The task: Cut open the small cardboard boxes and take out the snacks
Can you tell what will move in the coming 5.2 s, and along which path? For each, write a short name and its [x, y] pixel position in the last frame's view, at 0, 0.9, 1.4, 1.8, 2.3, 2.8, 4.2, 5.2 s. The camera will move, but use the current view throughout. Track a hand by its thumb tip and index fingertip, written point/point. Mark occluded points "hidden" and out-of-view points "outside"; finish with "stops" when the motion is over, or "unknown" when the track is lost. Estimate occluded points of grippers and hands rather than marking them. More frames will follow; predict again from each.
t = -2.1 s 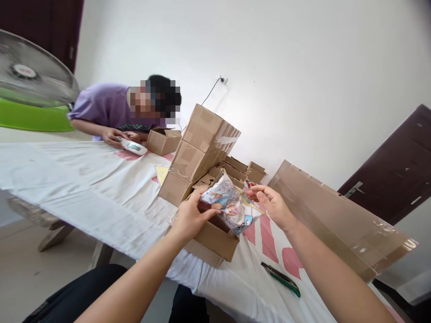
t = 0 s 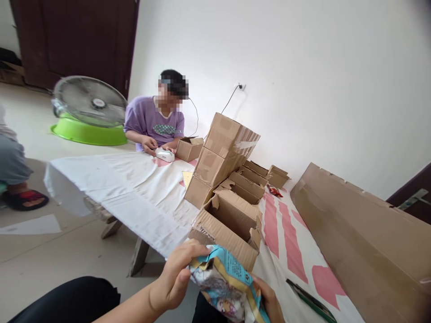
colorful snack bag: [226, 284] [220, 267] [221, 261] [216, 260] [216, 256] [224, 234] stops
small open cardboard box: [229, 226] [229, 226] [229, 226] [229, 226] [229, 226] [236, 198] [236, 192] [236, 192]
left hand: [187, 274]/[210, 256] [194, 225]/[208, 239] [208, 227]/[215, 232] [125, 192]/[142, 195] [202, 223]/[208, 233] [202, 216]/[214, 211] [208, 237]/[211, 214] [207, 232]/[213, 214]
right hand: outside/[244, 271] [225, 292]/[235, 264] [230, 277]/[237, 256] [229, 279]/[234, 256] [227, 282]/[234, 250] [233, 248]/[237, 233] [230, 252]/[248, 231] [230, 252]/[234, 234]

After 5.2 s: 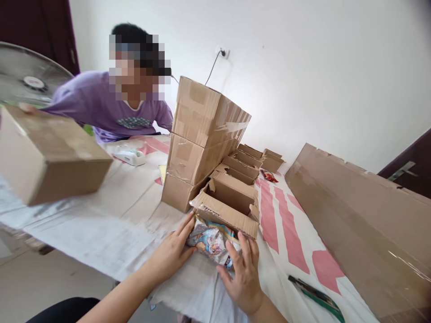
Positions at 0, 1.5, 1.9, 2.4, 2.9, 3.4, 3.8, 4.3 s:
colorful snack bag: [213, 241] [207, 224] stops
small cardboard box with tape: [51, 157] [51, 157] [114, 202] [156, 248] [224, 278] [227, 274] [225, 284] [221, 283]
green utility knife: [317, 297] [317, 297] [317, 297] [317, 297] [311, 294] [305, 291] [305, 293] [313, 269]
left hand: [193, 242]/[198, 218] [159, 271]/[171, 264] [151, 284]/[163, 278] [109, 259]/[114, 253] [181, 263]/[197, 236] [195, 271]/[201, 231] [194, 299]/[200, 237] [195, 299]/[201, 236]
right hand: [223, 263]/[226, 243] [166, 233]/[171, 207] [93, 237]/[132, 201] [195, 280]/[199, 242] [276, 289]/[269, 256] [308, 299]/[302, 282] [305, 296]/[298, 279] [314, 275]/[307, 257]

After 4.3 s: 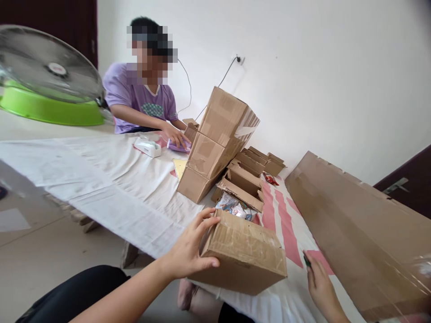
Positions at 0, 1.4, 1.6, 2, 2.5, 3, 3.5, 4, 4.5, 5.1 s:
green utility knife: [308, 262] [227, 224] [229, 226] [249, 234] [274, 242] [276, 242] [278, 243] [308, 237] [287, 245] [303, 267]
left hand: [218, 265]/[221, 220] [218, 264]/[219, 227] [219, 263]/[220, 227] [219, 263]/[220, 227] [218, 260]/[220, 227] [217, 261]/[219, 227] [219, 263]/[221, 227] [221, 261]/[225, 227] stops
right hand: [308, 267]/[303, 252] [236, 224]/[220, 225] [239, 226]/[224, 229] [258, 234]/[243, 239] [282, 240]/[270, 245] unknown

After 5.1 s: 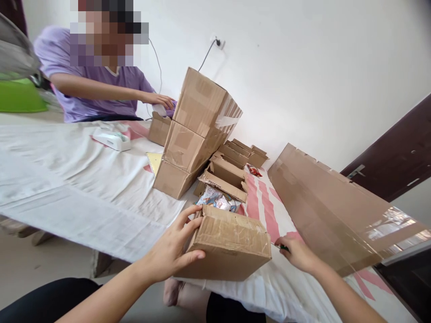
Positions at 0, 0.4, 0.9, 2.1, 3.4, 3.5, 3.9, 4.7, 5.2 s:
small cardboard box with tape: [228, 243] [227, 242] [227, 243] [229, 244] [228, 244] [226, 242] [226, 244] [233, 243] [234, 249]
green utility knife: [283, 248] [290, 273] stops
left hand: [204, 251]/[208, 220] [204, 248]/[208, 219] [202, 252]/[207, 221] [203, 245]/[208, 217] [202, 243]/[207, 218] [202, 242]/[208, 218] [204, 239]/[210, 215] [203, 242]/[214, 222] [192, 252]/[207, 248]
right hand: [284, 250]/[275, 247] [279, 238]/[272, 234] [264, 226]/[257, 232] [291, 237]/[284, 235] [294, 254]/[291, 259] [299, 273]/[299, 277] [306, 309]/[309, 311] [309, 311]/[302, 308] [310, 307]/[301, 300]

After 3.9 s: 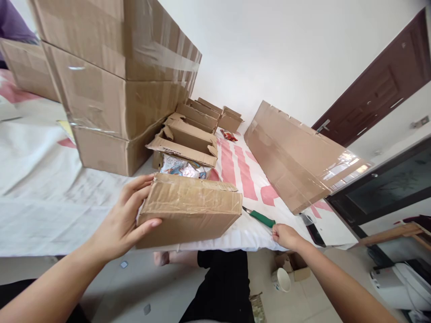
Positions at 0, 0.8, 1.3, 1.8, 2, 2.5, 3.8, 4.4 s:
small cardboard box with tape: [189, 211] [197, 210] [196, 215] [197, 213] [195, 215] [187, 212] [199, 213] [201, 218]
left hand: [158, 213]/[161, 187] [156, 216]/[162, 193] [122, 234]/[157, 222] [155, 222]/[151, 187] [142, 235]/[150, 177] [137, 239]/[140, 172] [146, 237]/[144, 180] [157, 243]/[161, 201]
right hand: [274, 238]/[275, 239] [276, 239]/[271, 238] [276, 236]/[270, 234] [261, 203]/[252, 207] [226, 208]/[213, 211] [159, 248]/[168, 210] [225, 204]/[221, 182] [231, 223]/[224, 204]

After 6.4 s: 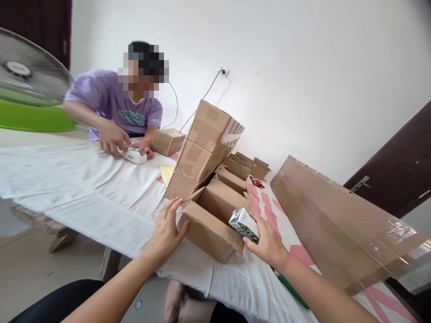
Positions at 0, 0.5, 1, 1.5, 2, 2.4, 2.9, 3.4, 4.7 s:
green and white snack carton: [245, 225] [248, 215] [241, 184] [247, 200] [241, 219] [239, 223] [240, 223] [244, 223] [247, 215]
left hand: [187, 218]/[184, 199] [229, 207]/[229, 190] [238, 185]/[233, 176] [234, 206]/[234, 191] [221, 221]/[226, 203] [221, 222]/[224, 203] [222, 221]/[224, 203] [224, 220]/[225, 202] [224, 214]/[221, 198]
right hand: [247, 239]/[249, 217] [246, 227]/[246, 207] [236, 191]/[238, 179] [242, 209]/[241, 194] [236, 228]/[234, 208] [234, 233]/[232, 211] [234, 234]/[232, 210] [234, 230]/[237, 209] [240, 224]/[245, 212]

